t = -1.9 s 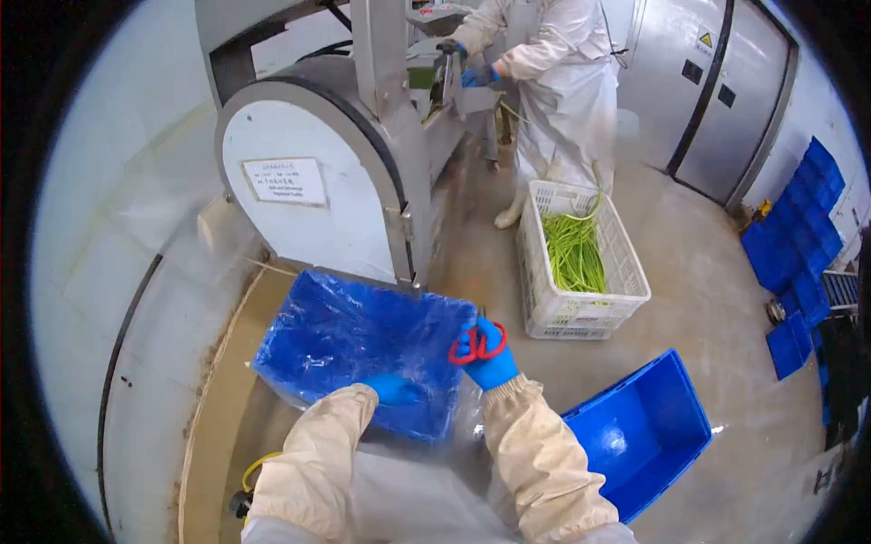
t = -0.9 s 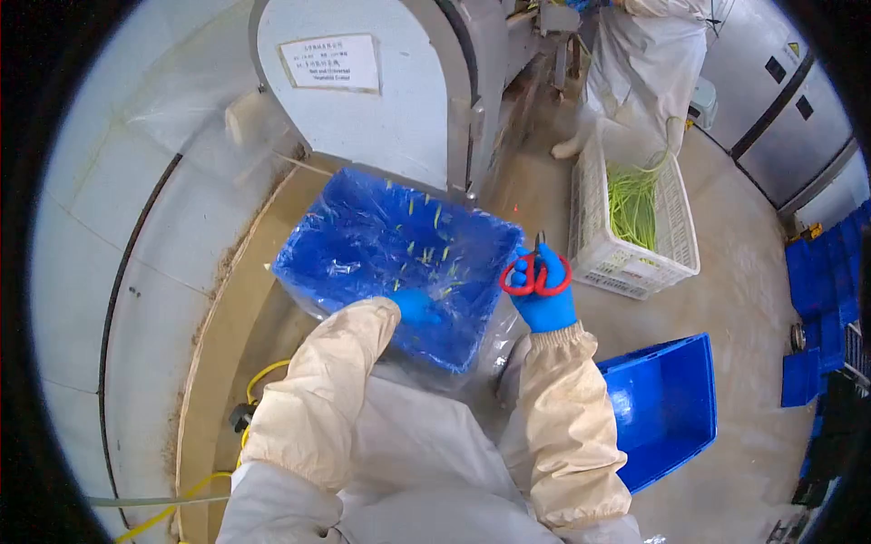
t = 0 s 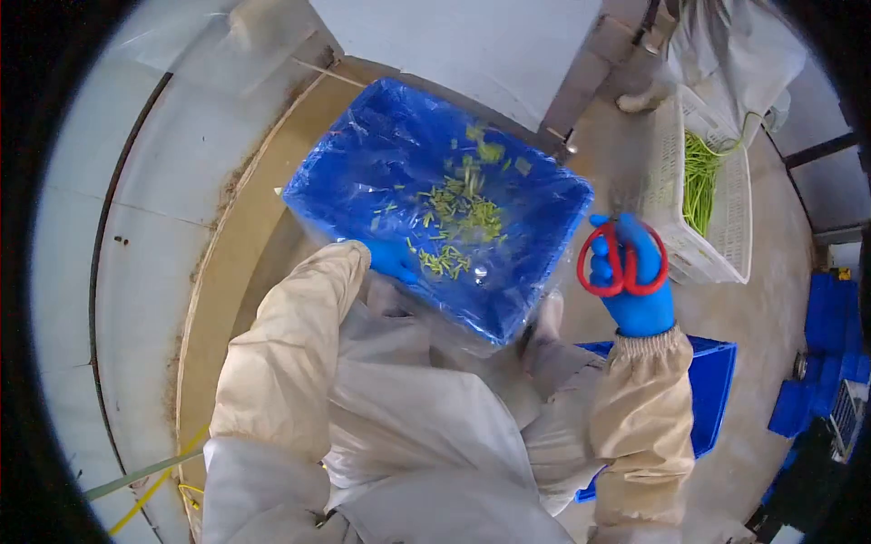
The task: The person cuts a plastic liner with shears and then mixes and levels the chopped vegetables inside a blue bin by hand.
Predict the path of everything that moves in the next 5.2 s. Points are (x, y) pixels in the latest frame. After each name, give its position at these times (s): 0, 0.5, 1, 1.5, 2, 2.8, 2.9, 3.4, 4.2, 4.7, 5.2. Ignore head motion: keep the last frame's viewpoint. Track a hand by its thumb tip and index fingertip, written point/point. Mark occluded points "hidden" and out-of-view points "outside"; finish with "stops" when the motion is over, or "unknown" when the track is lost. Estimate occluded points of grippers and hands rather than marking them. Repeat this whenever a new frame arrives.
red-handled shears: (622, 254) (538, 288) (539, 287) (544, 323) (540, 319) (520, 323) (521, 323) (524, 315) (535, 283) (486, 277) (579, 300)
left hand: (415, 283)/(415, 275) (413, 283)/(409, 276) (401, 279)/(401, 276) (400, 271)/(395, 271) (383, 241)/(381, 238) (389, 247)/(389, 246) (391, 249)/(393, 247) (433, 255)/(430, 249) (462, 229)/(465, 228) (453, 233)/(457, 233) (401, 210)/(400, 207)
right hand: (634, 226)/(608, 225) (520, 279)/(524, 287) (521, 278)/(522, 284) (548, 332)/(564, 327) (547, 324)/(557, 321) (531, 327)/(539, 318) (530, 330)/(539, 318) (534, 324)/(539, 307) (523, 300)/(526, 284) (467, 271)/(473, 278) (560, 310)/(564, 296)

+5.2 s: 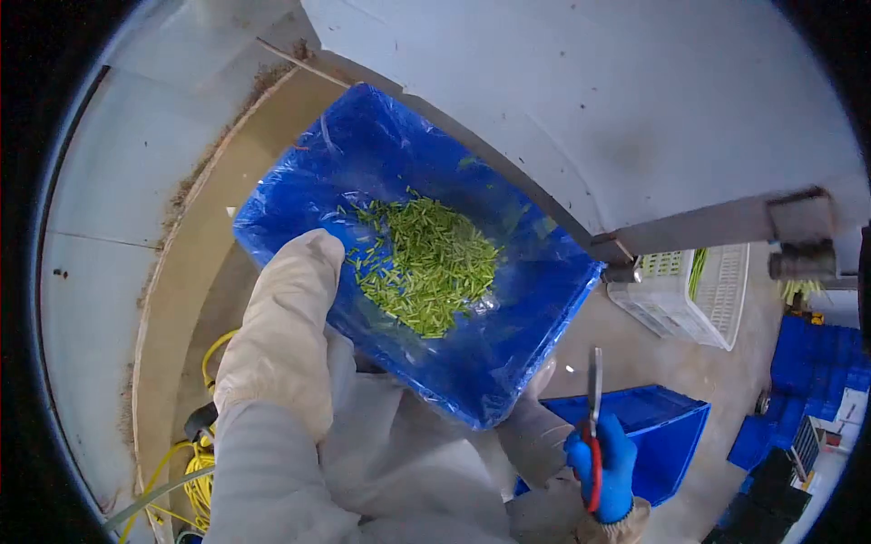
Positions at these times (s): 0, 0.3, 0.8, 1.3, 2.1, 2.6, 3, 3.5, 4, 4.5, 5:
red-handled shears: (593, 432) (599, 437) (624, 466) (626, 464) (624, 468) (624, 466) (663, 450) (628, 426) (618, 412) stops
empty blue plastic bin: (645, 438) (645, 438) (645, 438) (645, 438) (645, 438) (645, 438) (645, 438) (626, 449) (628, 429) (628, 424) (637, 420)
pile of chopped green vegetables: (427, 264) (427, 264) (427, 264) (433, 248) (428, 256) (435, 263) stops
left hand: (375, 246)/(374, 241) (360, 262)/(361, 254) (379, 240)/(384, 230) (473, 258)/(470, 249) (476, 293)/(475, 287) (457, 263)/(456, 260) (449, 257)/(447, 253) (408, 258)/(399, 243) (432, 228)/(432, 224) (400, 225)/(388, 214) (399, 223)/(393, 214)
right hand: (572, 442)/(576, 424) (585, 456)/(585, 436) (600, 487)/(610, 460) (603, 491)/(609, 451) (599, 490)/(610, 447) (607, 493)/(620, 445) (666, 432)/(677, 427) (619, 431)/(633, 422) (610, 415)/(625, 405) stops

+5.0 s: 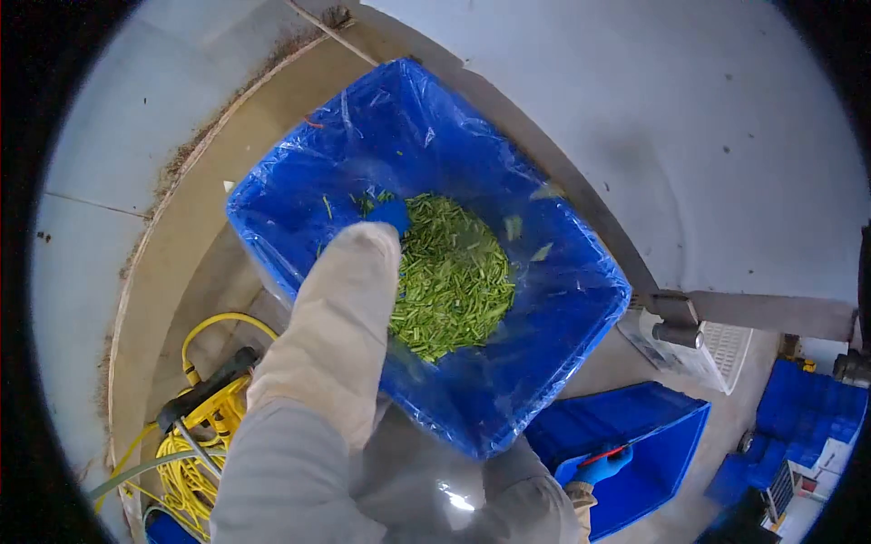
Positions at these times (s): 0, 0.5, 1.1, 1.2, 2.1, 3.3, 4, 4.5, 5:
red-handled shears: (619, 450) (617, 451) (616, 450) (616, 449) (610, 447) (566, 534) (565, 502) hidden hidden
empty blue plastic bin: (629, 454) (619, 456) (618, 458) (614, 460) (619, 487) (645, 508) (600, 461) (620, 409) (620, 409)
left hand: (409, 220)/(404, 210) (372, 173)/(378, 161) (344, 199)/(339, 193) (364, 209)/(364, 203) (398, 262)/(397, 243) (629, 497)/(641, 481) (405, 276)/(409, 274) (401, 264)/(409, 261) (385, 240)/(389, 239)
right hand: (610, 445)/(628, 442) (611, 445)/(623, 439) (610, 446)/(626, 441) (613, 445)/(627, 439) (596, 447)/(615, 444) (564, 527)/(570, 525) (555, 505)/(570, 501) (532, 494)/(538, 491) (401, 314)/(399, 311)

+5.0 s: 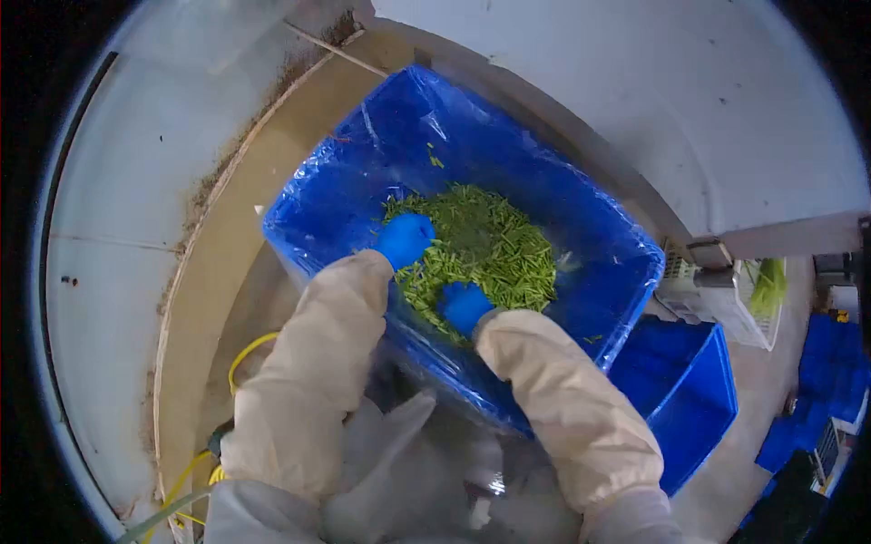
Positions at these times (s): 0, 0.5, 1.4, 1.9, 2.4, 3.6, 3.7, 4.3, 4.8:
pile of chopped green vegetables: (476, 256) (477, 270) (475, 268) (462, 269) (453, 264) (465, 272) (455, 269) (466, 257) (477, 254)
small green stalk piece: hidden hidden (422, 200) (350, 167) (304, 191) (315, 190) stops
left hand: (425, 240)/(428, 238) (417, 217)/(421, 209) (420, 211)/(422, 202) (349, 182)/(354, 172) (304, 202)/(305, 191) (313, 200)/(315, 190) stops
right hand: (449, 310)/(446, 307) (527, 271)/(532, 272) (493, 266)/(497, 256) (458, 243)/(467, 229) (405, 211)/(414, 202) (457, 207)/(462, 194) (418, 219)/(425, 203) (416, 265)/(415, 257) (404, 269)/(406, 257)

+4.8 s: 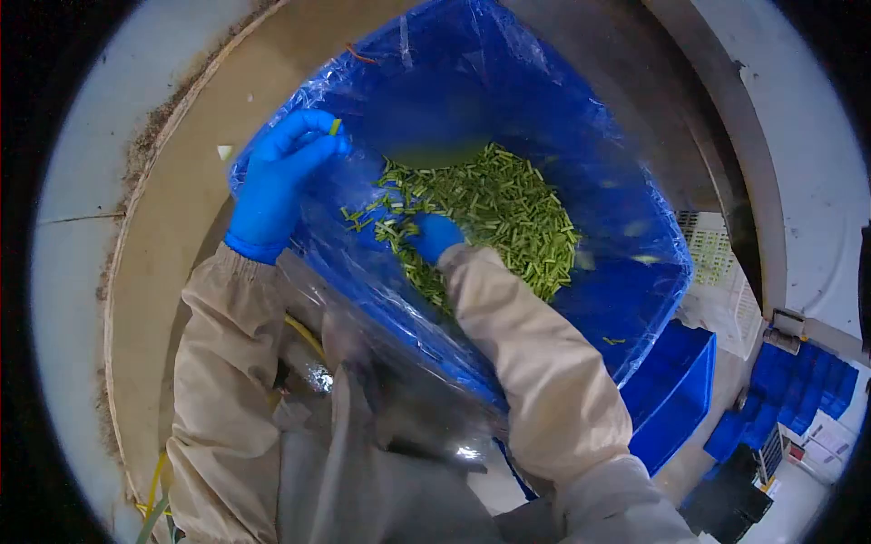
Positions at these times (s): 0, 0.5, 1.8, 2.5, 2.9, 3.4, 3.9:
pile of chopped green vegetables: (487, 223) (510, 252) (487, 238) (476, 238) (483, 249) (475, 234) (477, 218)
small green stalk piece: (335, 126) (459, 210) hidden hidden hidden hidden hidden
left hand: (331, 142)/(337, 127) (448, 223)/(454, 209) (408, 235)/(397, 224) (409, 229)/(398, 221) (412, 232)/(402, 220) (347, 210)/(342, 201) (339, 207)/(335, 206)
right hand: (408, 238)/(410, 221) (471, 236)/(463, 235) (464, 299)/(464, 290) (488, 268)/(497, 232) (473, 238)/(474, 219) (472, 247)/(473, 238) (412, 237)/(409, 228)

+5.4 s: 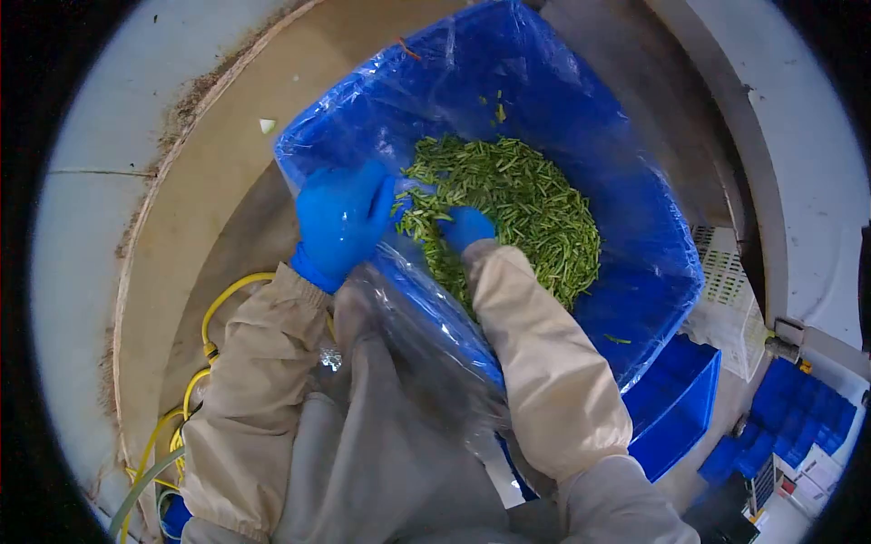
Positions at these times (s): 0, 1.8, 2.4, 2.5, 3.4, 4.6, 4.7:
pile of chopped green vegetables: (509, 220) (500, 247) (502, 213) (506, 213) (496, 234) stops
right hand: (440, 223)/(445, 219) (595, 326)/(593, 309) (438, 197)/(437, 194) (437, 174)/(440, 166) (538, 235)/(551, 238) (560, 224)/(570, 210) (499, 224)/(509, 214)

